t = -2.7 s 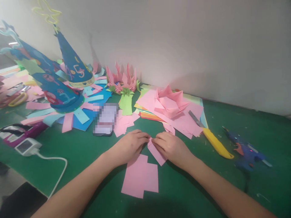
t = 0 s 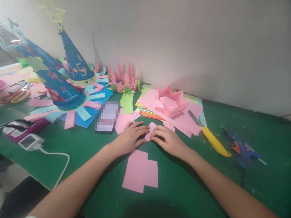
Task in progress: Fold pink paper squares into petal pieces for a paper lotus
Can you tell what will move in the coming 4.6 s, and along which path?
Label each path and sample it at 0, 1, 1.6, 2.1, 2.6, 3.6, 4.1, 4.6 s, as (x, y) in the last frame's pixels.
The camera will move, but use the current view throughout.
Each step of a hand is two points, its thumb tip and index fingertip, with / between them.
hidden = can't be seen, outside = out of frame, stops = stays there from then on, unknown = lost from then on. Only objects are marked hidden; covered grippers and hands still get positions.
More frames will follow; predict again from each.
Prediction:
left hand: (146, 140)/(150, 134) (147, 139)/(146, 138) (146, 140)/(147, 141) (142, 140)/(146, 143) (144, 141)/(146, 143) (146, 138)/(149, 142) (147, 138)/(149, 144) (147, 138)/(147, 145)
right hand: (153, 137)/(152, 141) (150, 135)/(151, 138) (152, 135)/(151, 137) (162, 136)/(153, 137) (156, 137)/(148, 139) (150, 144)/(145, 145) stops

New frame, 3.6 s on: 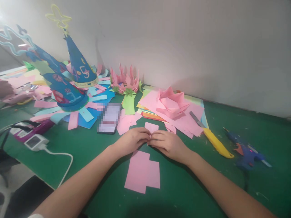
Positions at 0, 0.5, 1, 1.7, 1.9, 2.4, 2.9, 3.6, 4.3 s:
small folded pink paper piece: (151, 131) (151, 131) (151, 132) (151, 132) (151, 132) (150, 133) (152, 137) (153, 138) (154, 139)
left hand: (148, 139)/(151, 143) (148, 138)/(150, 144) (149, 139)/(149, 145) (148, 139)/(150, 145) (149, 139)/(149, 144) (151, 142)/(149, 146) (153, 147)/(154, 150) (154, 149)/(156, 151) (153, 148)/(157, 150)
right hand: (152, 144)/(147, 146) (150, 143)/(147, 146) (151, 144)/(148, 148) (154, 145)/(149, 146) (153, 149)/(148, 152) (159, 135)/(153, 135) (157, 133)/(156, 128) (156, 132)/(153, 133) (157, 131)/(154, 129)

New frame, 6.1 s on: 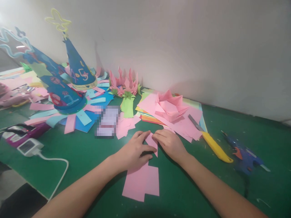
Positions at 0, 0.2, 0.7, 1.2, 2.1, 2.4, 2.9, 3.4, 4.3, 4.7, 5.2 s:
left hand: (151, 154)/(156, 153) (150, 154)/(156, 153) (151, 154)/(156, 152) (150, 153)/(156, 153) (151, 153)/(157, 153) (151, 153)/(157, 153) (151, 153)/(157, 153) (151, 153)/(156, 153) (151, 153)/(157, 154) (150, 149)/(155, 149) (151, 148)/(155, 149)
right hand: (154, 137)/(153, 140) (154, 137)/(153, 140) (155, 137)/(153, 140) (157, 138)/(152, 139) (157, 139)/(151, 141) (157, 139)/(154, 144) (160, 138)/(156, 140) (162, 139)/(156, 140) (155, 136)/(150, 134) (156, 136)/(156, 139) (156, 137)/(156, 137)

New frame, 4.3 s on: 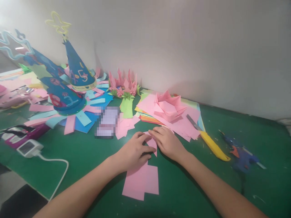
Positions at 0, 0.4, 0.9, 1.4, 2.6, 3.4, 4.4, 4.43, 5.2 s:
left hand: (150, 153)/(156, 153) (149, 148)/(154, 148) (150, 147)/(154, 149) (150, 149)/(156, 148) (150, 151)/(153, 144) (151, 151)/(154, 144) (150, 151)/(152, 144) (150, 151)/(152, 144) (150, 151)/(153, 141)
right hand: (154, 136)/(149, 134) (155, 136)/(155, 139) stops

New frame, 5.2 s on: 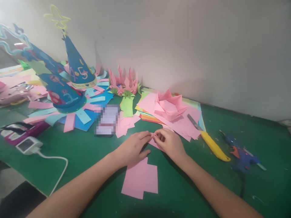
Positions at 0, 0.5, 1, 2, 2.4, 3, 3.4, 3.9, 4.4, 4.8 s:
left hand: (150, 150)/(153, 140) (150, 150)/(153, 139) (150, 150)/(152, 140) (150, 150)/(150, 140) (150, 150)/(151, 138) (150, 150)/(151, 138) (150, 150)/(152, 139) (150, 150)/(152, 139) (148, 140)/(145, 142) (144, 138)/(149, 143)
right hand: (154, 135)/(156, 138) (154, 136)/(153, 140) (154, 137)/(154, 141) (155, 138)/(157, 144) (155, 137)/(157, 144) (155, 138)/(157, 144) (157, 139)/(156, 142) (160, 139)/(161, 144) (153, 141)/(150, 134) (155, 137)/(149, 134)

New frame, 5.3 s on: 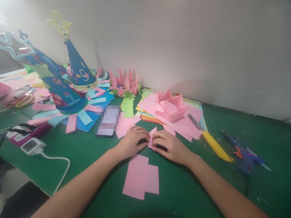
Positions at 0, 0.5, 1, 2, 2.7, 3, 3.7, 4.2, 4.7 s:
right hand: (154, 147)/(153, 148) (155, 146)/(153, 149) (152, 141)/(153, 145) (157, 140)/(157, 140) (159, 140)/(156, 139) (159, 139)/(157, 139) (157, 144)/(152, 145) (153, 139)/(151, 142) (154, 136)/(153, 134)

